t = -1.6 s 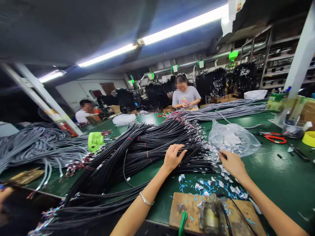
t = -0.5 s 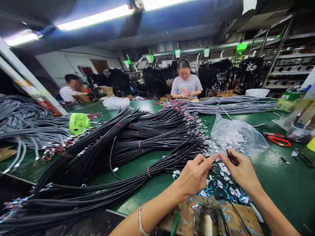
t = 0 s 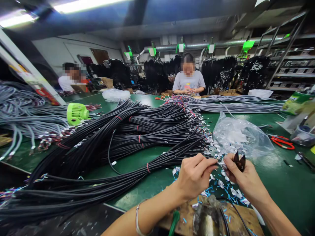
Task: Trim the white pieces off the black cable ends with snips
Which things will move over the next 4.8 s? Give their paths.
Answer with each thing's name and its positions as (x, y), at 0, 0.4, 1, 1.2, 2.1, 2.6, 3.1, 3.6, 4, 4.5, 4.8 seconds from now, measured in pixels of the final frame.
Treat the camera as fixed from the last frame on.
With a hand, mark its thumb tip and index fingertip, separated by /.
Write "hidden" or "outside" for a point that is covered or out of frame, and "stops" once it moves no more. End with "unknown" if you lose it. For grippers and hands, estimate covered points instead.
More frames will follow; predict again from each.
black thread snips: (240, 162) (235, 169) (232, 168) (234, 171) (246, 181) (235, 183) (234, 177) (231, 171) (249, 175) (238, 172) (236, 173)
black cable with white-wrapped end: (199, 169) (197, 167) (196, 162) (195, 163) (195, 166) (194, 171) (194, 159) (196, 166) (195, 170) (199, 166) (200, 168)
left hand: (215, 166)/(218, 162) (211, 162)/(215, 166) (212, 156)/(213, 159) (212, 158)/(213, 160) (211, 161)/(212, 171) (212, 171)/(209, 174) (206, 155)/(206, 159) (217, 164)/(212, 171) (206, 165)/(210, 169) (212, 163)/(214, 165) (212, 167)/(212, 169)
right hand: (223, 159)/(227, 170) (221, 161)/(223, 174) (220, 163)/(216, 155) (220, 163)/(215, 157) (229, 169)/(226, 162) (223, 178)/(221, 182) (215, 171)/(217, 177) (216, 163)/(217, 170) (218, 169)/(221, 178) (220, 165)/(218, 165) (221, 167)/(220, 167)

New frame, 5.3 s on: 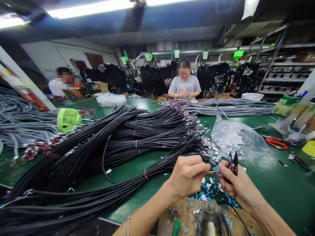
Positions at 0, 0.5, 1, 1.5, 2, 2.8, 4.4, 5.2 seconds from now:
black thread snips: (233, 165) (230, 170) (230, 175) (230, 176) (229, 176) (234, 178) (253, 163) (257, 161)
left hand: (208, 169)/(210, 176) (200, 162)/(206, 166) (201, 164)/(207, 166) (203, 165)/(207, 166) (203, 165)/(208, 165) (207, 164)/(210, 167) (215, 172)/(210, 176) (212, 169)/(210, 178)
right hand: (217, 164)/(222, 176) (224, 167)/(219, 159) (215, 169)/(210, 167) (215, 168)/(211, 169) (216, 169)/(211, 167) (219, 171)/(216, 166) (231, 160)/(231, 162) (236, 157)/(241, 152)

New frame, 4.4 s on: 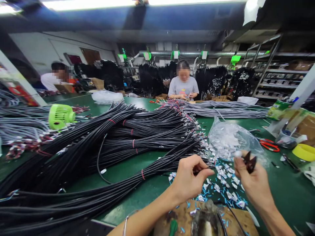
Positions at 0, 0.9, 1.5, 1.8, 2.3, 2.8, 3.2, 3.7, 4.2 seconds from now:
black thread snips: (249, 163) (253, 162) (240, 175) (234, 177) (234, 166) (230, 177) (231, 178) (232, 178) (234, 178)
left hand: (213, 172)/(208, 176) (210, 169)/(209, 178) (213, 170)/(209, 176) (213, 171)/(207, 176) (212, 173)/(206, 178) (199, 164)/(203, 172) (199, 165)/(201, 174) (199, 165)/(202, 175) (202, 163)/(207, 170)
right hand: (228, 160)/(229, 163) (233, 158)/(238, 153) (222, 167)/(222, 172) (217, 172)/(218, 179) (217, 167)/(218, 174) (216, 171)/(210, 164) (216, 170)/(210, 165) (216, 172)/(210, 166) (219, 171)/(215, 165)

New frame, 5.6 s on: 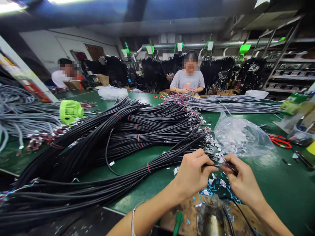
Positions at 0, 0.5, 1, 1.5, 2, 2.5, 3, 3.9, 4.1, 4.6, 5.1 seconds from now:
black thread snips: (231, 167) (240, 165) (240, 169) (243, 166) (238, 161) (246, 175) (236, 160) (238, 167) (239, 169) (242, 175) (247, 166)
left hand: (215, 166)/(215, 168) (221, 169)/(215, 173) (220, 167)/(213, 173) (219, 168)/(214, 173) (217, 163)/(218, 168) (216, 163)/(217, 177) (215, 164)/(214, 169) (217, 164)/(215, 172) (213, 156)/(213, 168) (214, 157)/(213, 172) (220, 166)/(219, 177)
right hand: (220, 165)/(224, 169) (226, 165)/(227, 167) (224, 163)/(228, 167) (224, 165)/(226, 166) (224, 161)/(224, 162) (231, 165)/(231, 161) (220, 162)/(222, 162) unknown

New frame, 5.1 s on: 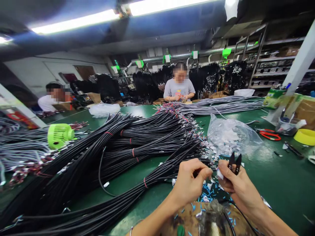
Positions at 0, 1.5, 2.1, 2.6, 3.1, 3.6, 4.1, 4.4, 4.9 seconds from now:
black thread snips: (235, 165) (241, 175) (235, 172) (237, 175) (237, 176) (239, 150) (234, 158) (226, 161) (225, 162)
left hand: (211, 169)/(211, 180) (208, 166)/(208, 177) (206, 164)/(205, 183) (207, 165)/(206, 182) (206, 160)/(207, 173) (211, 174)/(213, 173) (205, 165)/(211, 159) (207, 167)/(212, 171) (209, 159)/(206, 173)
right hand: (218, 164)/(225, 177) (221, 168)/(221, 160) (213, 169)/(212, 154) (217, 169)/(217, 153) (221, 169)/(220, 156) (227, 145)/(220, 141) (217, 155)/(221, 164) (212, 156)/(218, 169) (213, 160)/(212, 159)

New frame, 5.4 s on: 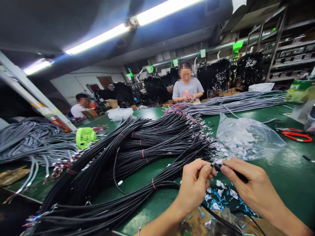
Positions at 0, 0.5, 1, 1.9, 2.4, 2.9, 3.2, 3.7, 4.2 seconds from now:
black thread snips: (239, 175) (244, 177) (233, 204) (236, 204) (240, 168) (240, 174) (237, 177) (236, 165) (232, 171)
left hand: (213, 164)/(214, 177) (215, 167)/(217, 180) (216, 178)/(213, 186) (218, 185)/(213, 190) (209, 171)/(214, 177) (217, 172)/(219, 172) (216, 174)/(217, 176) (215, 173)/(212, 180) (202, 168)/(207, 177)
right hand: (223, 168)/(217, 165) (229, 169)/(224, 164) (241, 187)/(224, 181) (235, 187)/(227, 195) (220, 173)/(224, 177) (221, 169)/(224, 176) (223, 174)/(222, 173) (218, 167)/(224, 177) (224, 171)/(219, 159)

